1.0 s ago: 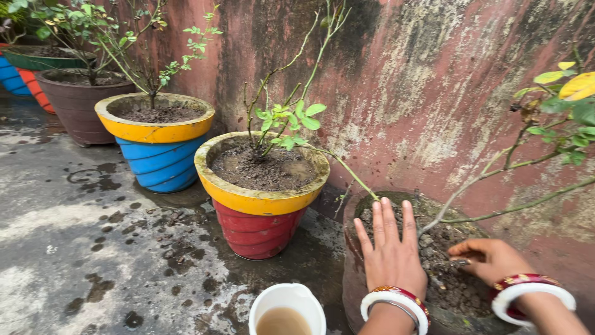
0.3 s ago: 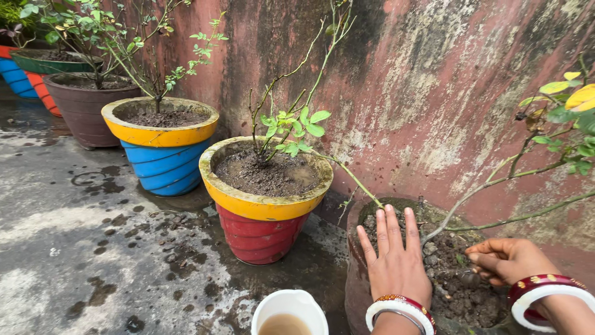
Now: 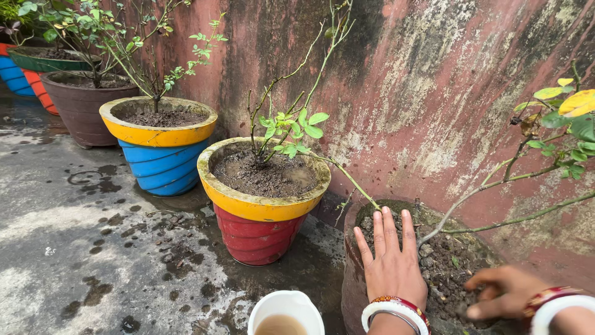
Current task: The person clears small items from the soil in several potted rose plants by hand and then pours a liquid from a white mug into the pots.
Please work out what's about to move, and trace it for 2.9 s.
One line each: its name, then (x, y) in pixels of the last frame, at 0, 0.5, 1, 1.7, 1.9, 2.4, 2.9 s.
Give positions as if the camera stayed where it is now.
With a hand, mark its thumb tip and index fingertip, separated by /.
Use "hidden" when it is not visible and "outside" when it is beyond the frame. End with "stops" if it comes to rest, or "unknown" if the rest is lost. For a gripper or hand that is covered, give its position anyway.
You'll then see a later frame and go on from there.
small twig debris: (458, 252) (457, 246) (456, 239) hidden hidden hidden hidden
left hand: (403, 259)/(400, 209) (402, 259)/(399, 209) (403, 259)/(399, 209) (404, 259)/(398, 209) (407, 260)/(400, 207) (394, 251)/(366, 211) (403, 256)/(377, 217)
right hand: (471, 302)/(470, 285) (474, 278)/(470, 260) (466, 244)/(471, 256) (454, 242)/(450, 233) (445, 247)/(442, 238) (445, 238)/(432, 232) (433, 226)/(422, 226)

